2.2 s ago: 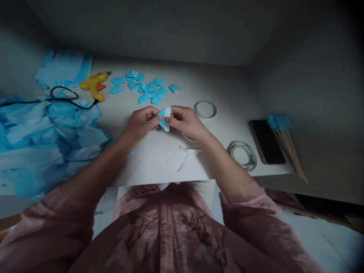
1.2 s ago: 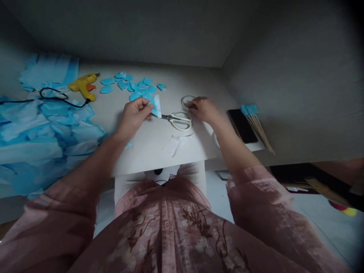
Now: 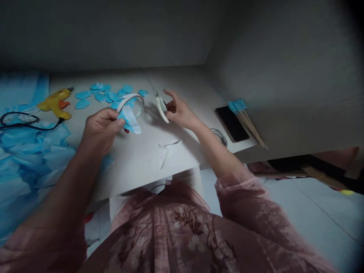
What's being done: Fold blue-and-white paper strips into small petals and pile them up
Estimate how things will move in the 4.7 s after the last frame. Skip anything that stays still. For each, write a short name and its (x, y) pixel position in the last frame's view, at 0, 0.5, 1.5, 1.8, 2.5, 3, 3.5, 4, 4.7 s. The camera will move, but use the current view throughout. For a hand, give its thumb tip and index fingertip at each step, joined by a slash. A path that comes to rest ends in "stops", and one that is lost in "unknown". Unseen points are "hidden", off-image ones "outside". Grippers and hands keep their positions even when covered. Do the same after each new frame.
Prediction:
thin white tape roll: (131, 108) (121, 101) (124, 110) (122, 109) (125, 103) (119, 101) (119, 102) (130, 109) (119, 102)
white-handled scissors: (162, 108) (157, 96) (149, 112) (149, 112) (157, 99) (162, 97) (152, 110) (153, 111) (157, 105)
left hand: (131, 120)/(122, 122) (126, 118)/(123, 121) (132, 121)/(131, 126) (130, 119)/(130, 124) (126, 120)/(124, 124) (122, 117)/(119, 121) (123, 117)/(121, 122) (132, 124)/(132, 129) (124, 119)/(122, 123)
right hand: (163, 112)/(160, 93) (149, 111)/(149, 87) (146, 123)/(144, 106) (145, 120)/(144, 107) (148, 104)/(149, 99) (154, 101)/(157, 94) (145, 120)/(148, 105) (144, 118)/(148, 108) (147, 115)/(151, 102)

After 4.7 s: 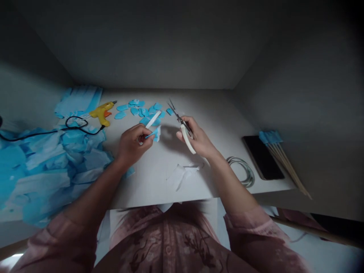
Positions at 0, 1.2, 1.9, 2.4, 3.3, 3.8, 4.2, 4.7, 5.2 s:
blue-and-white paper piece: (156, 134) (158, 140) (151, 131) (150, 135) (149, 143) (152, 136) (144, 128) (149, 137) (151, 138)
thin white tape roll: (152, 122) (158, 126) (150, 118) (152, 120) (157, 124) (155, 123) (147, 121) (160, 130) (166, 130)
white-handled scissors: (183, 127) (188, 130) (190, 123) (186, 131) (193, 133) (187, 133) (175, 153) (177, 153) (175, 158)
left hand: (152, 136)/(149, 140) (154, 141)/(152, 145) (149, 133)/(142, 136) unknown
right hand: (173, 135)/(178, 123) (173, 136)/(175, 126) (176, 132)/(178, 123) (174, 138)/(173, 133) (181, 134)/(172, 135) (177, 131)/(177, 131) (181, 149)/(177, 141) (181, 142)/(183, 146) (177, 136)/(174, 141)

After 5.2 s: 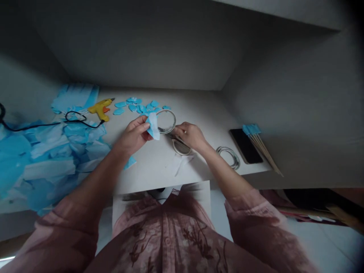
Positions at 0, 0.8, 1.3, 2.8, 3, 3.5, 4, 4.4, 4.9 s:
blue-and-white paper piece: (153, 127) (148, 119) (151, 121) (159, 125) stops
thin white tape roll: (165, 121) (204, 124) stops
left hand: (151, 123)/(149, 126) (147, 119)/(142, 122) (151, 119)/(146, 123) (160, 124)/(157, 127) (161, 125)/(158, 128) (159, 125)/(156, 130) (160, 126)/(156, 130) (160, 130)/(157, 130) (160, 129)/(158, 131)
right hand: (174, 128)/(171, 134) (179, 128)/(177, 130) (168, 122)/(162, 117) (157, 127)/(155, 122) (157, 127)/(156, 127) (157, 129)/(155, 128) (157, 128)/(157, 127) (157, 129)/(165, 130) (158, 128)/(165, 129)

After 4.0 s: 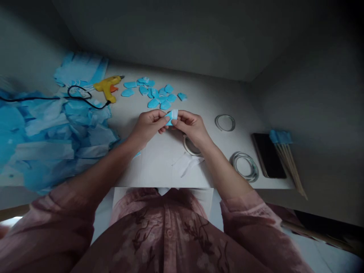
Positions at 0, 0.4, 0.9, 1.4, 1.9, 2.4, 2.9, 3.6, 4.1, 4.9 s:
left hand: (173, 118)/(168, 122) (172, 122)/(170, 122) (173, 122)/(170, 123) (169, 123)/(167, 125) (171, 126)/(167, 127) (170, 123)/(167, 126) (171, 125)/(167, 127) (172, 126)/(167, 127) (173, 121)/(170, 122) (171, 118)/(167, 120)
right hand: (170, 122)/(170, 119) (169, 121)/(178, 123) (171, 120)/(179, 122) (175, 118)/(174, 120) (171, 119)/(173, 121) (179, 118)/(169, 116) (174, 117)/(173, 103) (177, 119)/(167, 107) (180, 119)/(167, 109) (179, 110)/(176, 121)

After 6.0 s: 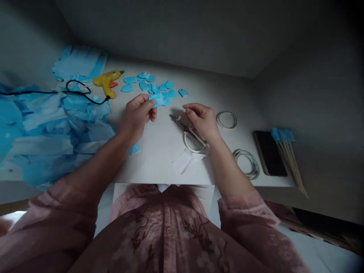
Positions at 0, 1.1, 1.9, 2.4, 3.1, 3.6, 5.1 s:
blue-and-white paper piece: (158, 100) (163, 106) (170, 118) (169, 117) (172, 123) (175, 115) (167, 110)
left hand: (157, 100)/(153, 105) (164, 107)/(159, 110) (170, 118)/(165, 120) (169, 118)/(165, 120) (171, 123)/(169, 121) (174, 119)/(169, 119) (167, 110)/(164, 113)
right hand: (186, 109)/(181, 108) (185, 120)/(183, 121) (180, 115)/(175, 116) (177, 117)/(172, 119) (173, 121)/(169, 107) (174, 117)/(171, 101) (179, 118)/(177, 120)

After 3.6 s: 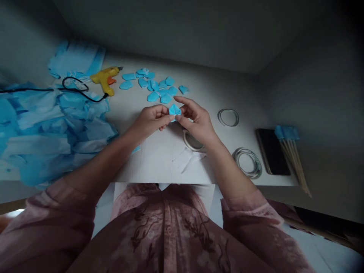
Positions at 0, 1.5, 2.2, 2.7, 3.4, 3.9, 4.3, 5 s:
blue-and-white paper piece: (175, 112) (167, 108) stops
left hand: (174, 117)/(169, 117) (167, 108)/(164, 111) stops
right hand: (173, 115)/(171, 99) (179, 115)/(178, 117) (183, 109)/(181, 112) (180, 114)/(178, 115) (179, 113)/(176, 115) (184, 110)/(180, 110) (178, 113)/(174, 113) (176, 113)/(174, 116)

